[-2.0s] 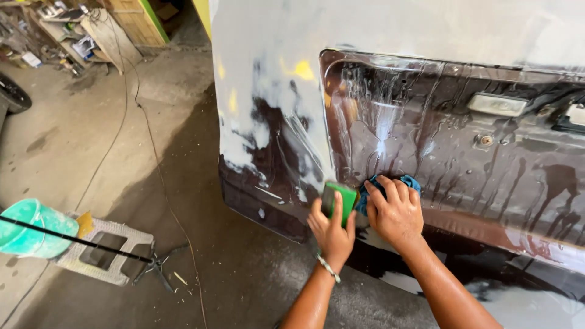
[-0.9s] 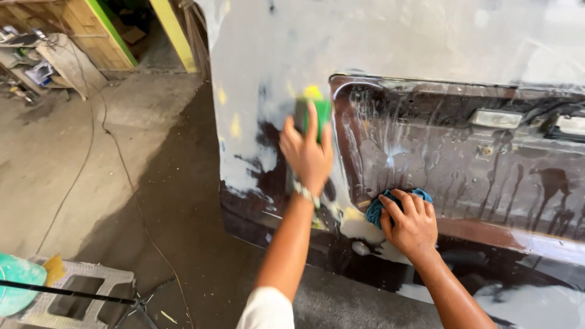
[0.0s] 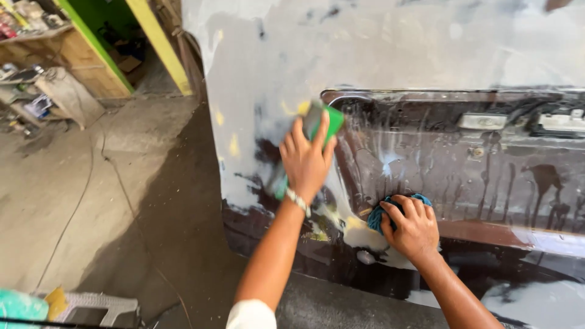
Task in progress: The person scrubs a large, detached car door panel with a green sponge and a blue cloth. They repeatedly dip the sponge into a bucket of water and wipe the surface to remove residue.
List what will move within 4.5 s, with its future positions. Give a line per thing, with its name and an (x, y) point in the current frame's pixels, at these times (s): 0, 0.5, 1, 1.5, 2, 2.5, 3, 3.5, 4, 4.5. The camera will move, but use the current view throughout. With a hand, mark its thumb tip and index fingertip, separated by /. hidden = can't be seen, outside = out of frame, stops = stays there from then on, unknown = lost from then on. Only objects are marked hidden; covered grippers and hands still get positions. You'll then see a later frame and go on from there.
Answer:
green sanding block with sandpaper: (307, 149) (296, 141) (296, 178) (289, 144) (291, 123) (304, 141) (321, 169) (322, 209) (270, 182) (271, 192)
blue cloth: (399, 210) (397, 211) (395, 211) (396, 212) (398, 212) (397, 209) (400, 210) (396, 216) (337, 159) (312, 128)
left hand: (333, 143)/(325, 118) (327, 139)/(322, 111) (327, 172)/(334, 144) (324, 150)/(330, 123) (318, 119)/(305, 94) (328, 126)/(315, 102) (339, 153)/(327, 131) (343, 200)/(337, 179) (285, 177)/(266, 159) (284, 188)/(266, 170)
right hand: (385, 214)/(383, 202) (384, 214)/(384, 201) (384, 214)/(383, 201) (383, 216)/(383, 203) (384, 215)/(385, 203) (386, 213)/(386, 201) (387, 213)/(388, 201) (385, 217)/(385, 206) (307, 166)/(317, 163) (282, 133)/(289, 122)

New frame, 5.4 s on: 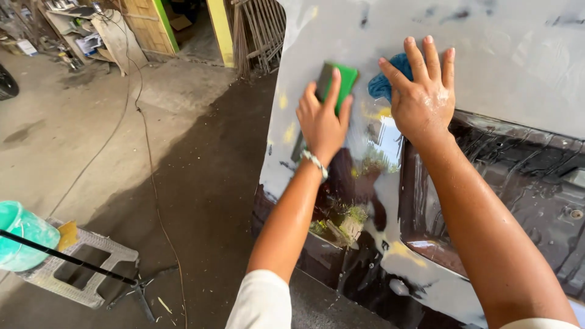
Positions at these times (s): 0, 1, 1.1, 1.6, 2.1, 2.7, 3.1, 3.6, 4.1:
green sanding block with sandpaper: (327, 108) (309, 90) (313, 124) (306, 147) (308, 142) (298, 81) (293, 83) (295, 77) (303, 91)
blue cloth: (393, 80) (399, 82) (398, 80) (401, 81) (402, 84) (406, 82) stops
left hand: (351, 103)/(338, 75) (332, 85)/(318, 59) (335, 111)/(321, 86) (325, 131)/(311, 106) (328, 126)/(314, 101) (317, 75)/(303, 49) (312, 78)/(299, 53) (315, 73)/(302, 48) (322, 83)/(307, 57)
right hand: (397, 82)/(385, 64) (392, 83)/(394, 63) (392, 84)/(394, 64) (383, 88)/(401, 60) (387, 89)/(404, 60) (390, 89)/(406, 62) (391, 89)/(407, 61) stops

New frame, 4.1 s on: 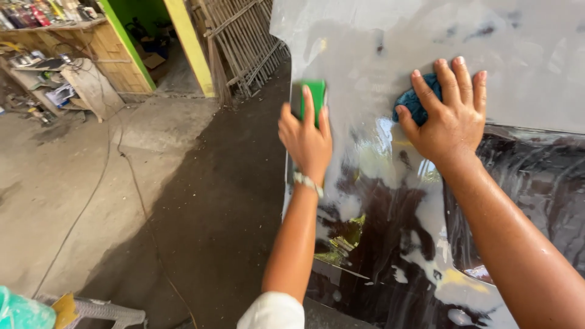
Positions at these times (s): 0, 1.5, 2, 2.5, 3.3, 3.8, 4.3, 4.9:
green sanding block with sandpaper: (309, 126) (319, 174) (310, 145) (303, 104) (329, 158) (337, 134) (348, 100) (352, 107)
left hand: (326, 115)/(309, 92) (336, 150)/(317, 129) (326, 127)/(305, 106) (323, 94)/(302, 72) (347, 130)/(328, 107) (361, 116)/(344, 89) (374, 87)/(361, 57) (377, 95)/(362, 64)
right hand: (402, 109)/(414, 79) (403, 109)/(415, 80) (403, 109)/(417, 81) (402, 108)/(417, 81) (396, 109)/(410, 76) (401, 105)/(408, 78) (425, 102)/(422, 79) (437, 105)/(432, 80)

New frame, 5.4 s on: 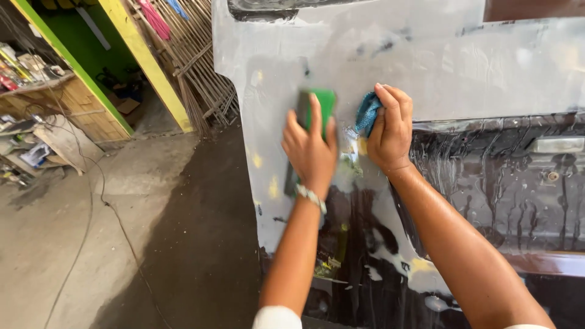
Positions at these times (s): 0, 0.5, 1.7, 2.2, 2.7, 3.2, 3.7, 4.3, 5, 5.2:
green sanding block with sandpaper: (312, 139) (333, 148) (319, 234) (284, 240) (266, 243) (269, 249) (274, 250) (272, 255) (270, 251) (272, 250)
blue cloth: (370, 114) (367, 124) (362, 168) (330, 87) (252, 78) (281, 93) (302, 88) (253, 127) (316, 102) (265, 112)
left hand: (334, 124)/(317, 98) (354, 133)/(339, 107) (337, 229)/(318, 210) (302, 234)/(281, 217) (285, 236)/(263, 220) (285, 238)/(263, 226) (288, 241)/(265, 228) (286, 246)/(263, 233) (286, 242)/(263, 228) (285, 241)/(262, 228)
right hand: (385, 109)/(378, 86) (389, 106)/(382, 110) (353, 176)/(361, 145) (315, 90)/(332, 48) (247, 71)/(237, 42) (270, 103)/(261, 81) (278, 108)/(281, 67) (250, 148)/(236, 126) (300, 121)/(299, 95) (256, 131)/(249, 105)

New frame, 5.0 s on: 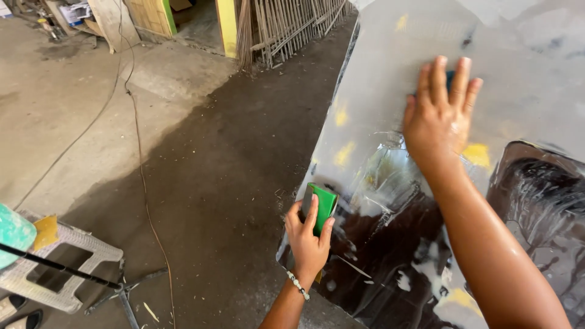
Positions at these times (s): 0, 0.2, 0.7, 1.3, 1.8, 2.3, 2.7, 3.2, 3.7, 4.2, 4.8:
green sanding block with sandpaper: (314, 222) (314, 221) (316, 225) (313, 224) (312, 225) (328, 225) (316, 234) (321, 242) (317, 246) (313, 254) (348, 276)
blue cloth: (443, 86) (371, 73) (420, 110) (423, 117) (333, 137) (461, 173) (383, 155) (423, 182) (436, 204) (441, 230) (447, 262)
left hand: (333, 220)/(315, 196) (330, 217)/(312, 196) (331, 218)/(313, 197) (329, 219)/(311, 195) (326, 218)/(308, 197) (346, 220)/(328, 195) (332, 230)/(314, 205) (336, 234)/(317, 211) (332, 233)/(313, 210) (325, 240)/(308, 218) (362, 261)/(336, 231)
right hand: (410, 99)/(427, 70) (349, 91)/(357, 58) (394, 122)/(398, 92) (391, 124)/(413, 98) (319, 152)/(317, 126) (431, 177)/(453, 151) (359, 164)/(371, 136) (389, 185)/(398, 158) (411, 209)/(429, 187) (321, 194)/(326, 167) (420, 268)/(429, 247)

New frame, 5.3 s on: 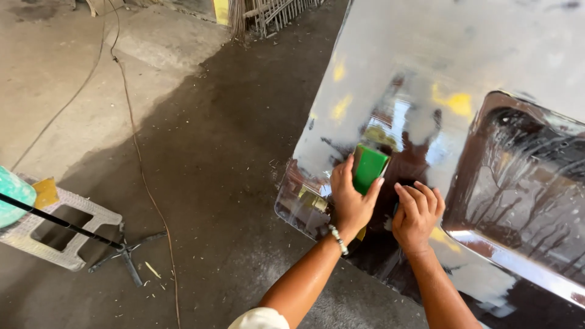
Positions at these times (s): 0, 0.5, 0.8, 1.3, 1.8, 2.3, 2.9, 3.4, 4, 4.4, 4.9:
green sanding block with sandpaper: (364, 186) (366, 174) (364, 178) (364, 178) (367, 179) (364, 178) (362, 179) (364, 173) (423, 113) stops
blue cloth: (406, 196) (396, 177) (393, 178) (391, 179) (392, 181) (390, 181) (393, 180) (418, 165) (448, 147) (473, 132) hidden
left hand: (380, 181)/(351, 156) (344, 157)/(339, 133) (358, 111)/(348, 78) (334, 180)/(322, 147) (334, 157)/(318, 127) (335, 158)/(318, 126) (350, 152)/(335, 116) (354, 144)/(343, 117) (407, 75)/(402, 34) (379, 127)/(365, 90) (418, 28)/outside
right hand: (399, 197)/(396, 184) (366, 175)/(379, 156) (366, 178)/(373, 160) (367, 178)/(376, 160) (369, 179)/(377, 161) (368, 179)/(376, 161) (366, 178)/(375, 161) (346, 178)/(374, 151) (397, 119)/(439, 77) (405, 108)/(448, 69) (411, 109)/(451, 72)

